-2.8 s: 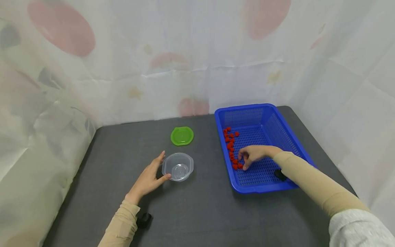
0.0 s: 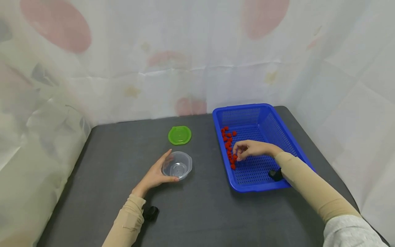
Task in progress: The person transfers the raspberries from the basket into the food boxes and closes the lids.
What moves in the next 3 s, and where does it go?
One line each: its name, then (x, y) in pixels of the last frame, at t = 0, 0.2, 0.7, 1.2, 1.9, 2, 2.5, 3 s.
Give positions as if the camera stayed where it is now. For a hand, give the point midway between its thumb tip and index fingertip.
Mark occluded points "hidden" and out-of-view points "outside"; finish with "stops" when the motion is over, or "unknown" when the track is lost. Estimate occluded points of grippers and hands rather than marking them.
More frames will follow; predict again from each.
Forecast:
red raspberry: (235, 157) (236, 155) (234, 151) (229, 145) (212, 140) (207, 140) (186, 140) (177, 144)
right hand: (233, 158) (232, 156) (231, 152) (227, 146) (208, 141) (203, 141) (182, 140) (172, 145)

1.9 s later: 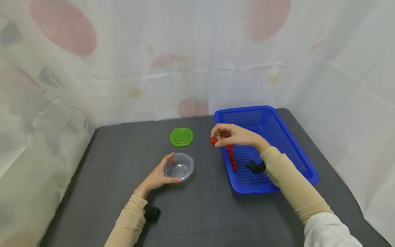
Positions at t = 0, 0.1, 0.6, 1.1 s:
red raspberry: (214, 141) (209, 141) (188, 141) (179, 145)
right hand: (210, 142) (205, 142) (184, 141) (174, 146)

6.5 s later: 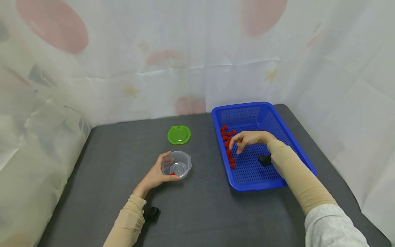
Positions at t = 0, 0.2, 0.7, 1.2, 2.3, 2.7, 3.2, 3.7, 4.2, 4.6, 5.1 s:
red raspberry: (231, 161) (231, 161) (231, 161) (231, 161) (233, 160) (233, 160) (233, 159) (232, 155) (231, 152) (229, 149) (221, 141)
right hand: (230, 152) (230, 155) (230, 158) (230, 159) (230, 161) (230, 162) (229, 160) (229, 156) (228, 153) (226, 150) (217, 142)

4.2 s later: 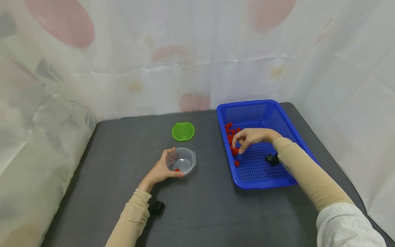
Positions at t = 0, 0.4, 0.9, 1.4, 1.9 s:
red raspberry: (236, 150) (233, 147) (226, 139) (210, 138) (195, 136)
right hand: (233, 150) (231, 147) (222, 140) (206, 139) (190, 137)

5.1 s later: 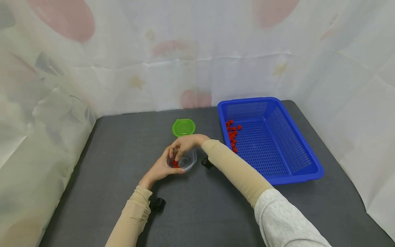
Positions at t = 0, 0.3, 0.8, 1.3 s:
right hand: (169, 160) (169, 158) (175, 152) (185, 142)

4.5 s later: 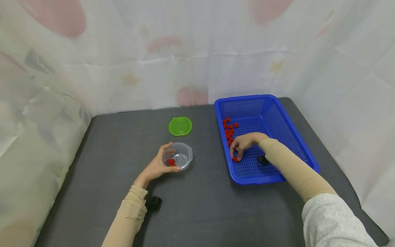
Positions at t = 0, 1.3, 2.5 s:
red raspberry: (235, 159) (235, 150) (212, 134)
right hand: (231, 160) (232, 150) (208, 134)

